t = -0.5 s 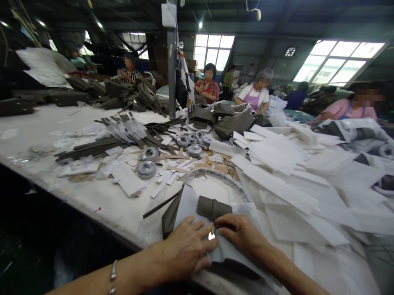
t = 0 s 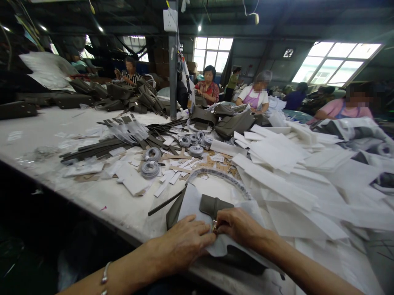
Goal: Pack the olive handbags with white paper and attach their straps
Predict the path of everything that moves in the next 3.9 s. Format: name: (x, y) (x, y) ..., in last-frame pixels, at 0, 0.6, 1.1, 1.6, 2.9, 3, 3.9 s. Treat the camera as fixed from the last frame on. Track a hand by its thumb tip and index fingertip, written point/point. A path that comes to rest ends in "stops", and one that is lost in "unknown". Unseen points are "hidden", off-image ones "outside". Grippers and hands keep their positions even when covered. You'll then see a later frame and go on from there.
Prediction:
thin white wrapping sheet: (225, 238) (217, 237) (217, 240) (216, 240) (214, 233) (214, 232) (210, 232)
white rectangular foam pad: (275, 180) (275, 180) (275, 180) (275, 180) (275, 180) (261, 173) (222, 223)
left hand: (205, 251)/(213, 243) (191, 221)/(194, 221) (190, 247)/(199, 234) (212, 275)/(220, 242) unknown
right hand: (220, 228)/(216, 232) (217, 229)/(211, 234) (212, 235)/(208, 235) (212, 233)/(214, 239) (248, 184)/(250, 186) (266, 183)/(266, 173) (219, 236)/(207, 220)

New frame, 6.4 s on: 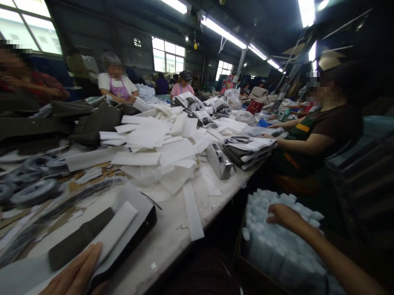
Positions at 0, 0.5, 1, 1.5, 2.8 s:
olive handbag: hidden (89, 254) (89, 254) (90, 257) (79, 256)
thin white wrapping sheet: hidden (96, 250) (92, 252) (97, 261) (81, 260)
white rectangular foam pad: hidden (85, 263) (76, 262) (82, 271) (66, 270)
white foam tube: hidden (208, 200) (139, 241) (134, 250) outside
right hand: (274, 219)/(274, 217) (227, 168)/(224, 173) (152, 225)/(157, 218) (159, 222)/(161, 217) (124, 242)/(103, 239)

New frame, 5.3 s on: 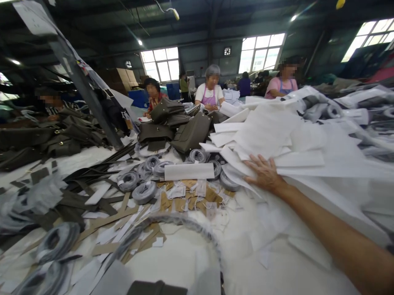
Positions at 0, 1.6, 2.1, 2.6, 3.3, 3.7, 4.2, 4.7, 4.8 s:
heap of white foam sheets: (280, 147) (293, 167) stops
right hand: (246, 175)/(244, 161) outside outside unknown

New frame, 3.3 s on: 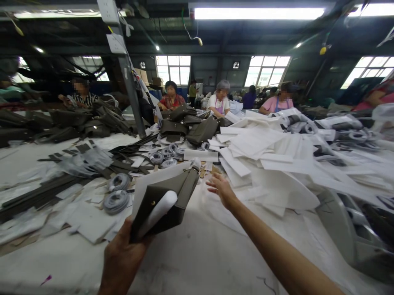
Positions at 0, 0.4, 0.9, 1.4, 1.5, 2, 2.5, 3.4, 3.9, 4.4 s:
olive handbag: (165, 201) (173, 204) (171, 206) (170, 204) (170, 203) (183, 227) (190, 229) (188, 233) stops
thin white wrapping sheet: (151, 180) (157, 189) (154, 193) (153, 192) (154, 188) (186, 238) (194, 238) (192, 242) (190, 245) (188, 249)
white rectangular foam pad: (123, 221) (134, 215) (131, 217) (131, 215) (130, 214) (181, 233) (193, 234) (194, 239) (192, 241) (190, 240)
white foam tube: (157, 213) (172, 214) (171, 215) (170, 214) (167, 213) (202, 262) (217, 261) (217, 266) (158, 283) (155, 285)
strip of clear tape: (222, 213) (232, 216) (217, 239) (213, 247) (213, 248) (214, 221) (214, 197) (216, 205) (219, 231) (229, 259)
left hand: (146, 225)/(141, 219) (155, 224)/(151, 216) (155, 224)/(151, 216) (157, 226)/(149, 215) (157, 225)/(148, 215) (185, 250)/(193, 235) (205, 251)/(205, 236) (204, 262)/(205, 244) (214, 259)/(212, 242) (208, 258)/(217, 235)
right hand: (210, 178)/(210, 177) (249, 236)/(245, 229) (225, 283)/(217, 281) (200, 203)/(198, 195) (197, 203)/(196, 195) (221, 179)/(220, 177) (207, 189)/(203, 187) (203, 195)/(196, 196) (233, 249)/(218, 232) (239, 271)/(230, 281)

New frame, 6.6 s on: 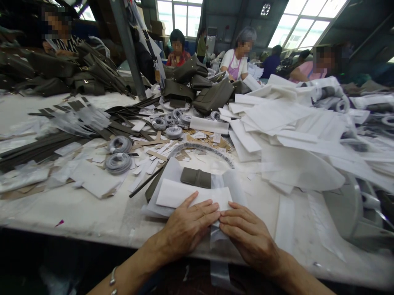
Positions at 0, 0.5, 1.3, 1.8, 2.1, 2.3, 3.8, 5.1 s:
strip of clear tape: (219, 229) (221, 234) (219, 245) (225, 240) (222, 202) (219, 193) (223, 198) (221, 200)
strip of clear tape: hidden hidden hidden hidden hidden hidden outside (253, 187)
left hand: (210, 227)/(221, 215) (219, 227)/(220, 217) (215, 226)/(220, 220) (215, 225)/(220, 221) (221, 230)/(223, 218) (224, 221)/(219, 221) (222, 225)/(225, 206) (226, 230)/(225, 206)
right hand: (230, 232)/(221, 232) (230, 246)/(225, 242) (230, 272)/(214, 261) (236, 254)/(225, 254) (226, 210)/(225, 217) (221, 201)/(224, 210) outside (266, 205)/(254, 194)

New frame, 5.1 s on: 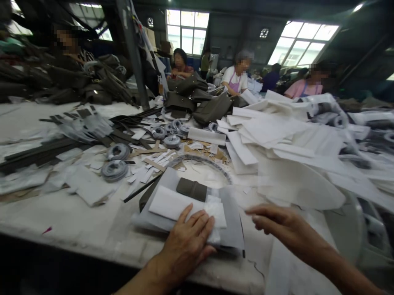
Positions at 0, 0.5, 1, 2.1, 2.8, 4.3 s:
olive handbag: (188, 206) (189, 206) (189, 206) (190, 206) (186, 206) (218, 218)
thin white wrapping sheet: (188, 216) (190, 215) (190, 215) (190, 216) (186, 215) (221, 230)
white rectangular foam pad: (188, 210) (189, 209) (189, 209) (190, 209) (184, 208) (228, 224)
strip of clear tape: (214, 213) (215, 215) (215, 215) (215, 214) (215, 229) (256, 229)
strip of clear tape: (246, 201) (205, 187) (206, 187) (214, 177) (193, 197) (199, 219)
left hand: (217, 247)/(217, 221) (218, 251)/(216, 219) (219, 251)/(216, 220) (218, 248)/(217, 219) (205, 244)/(206, 214) (200, 257)/(206, 234)
right hand: (258, 221)/(247, 209) (215, 204)/(200, 186) (215, 203)/(201, 188) (215, 188)/(210, 170) (198, 198)/(195, 185) (206, 234)/(199, 218)

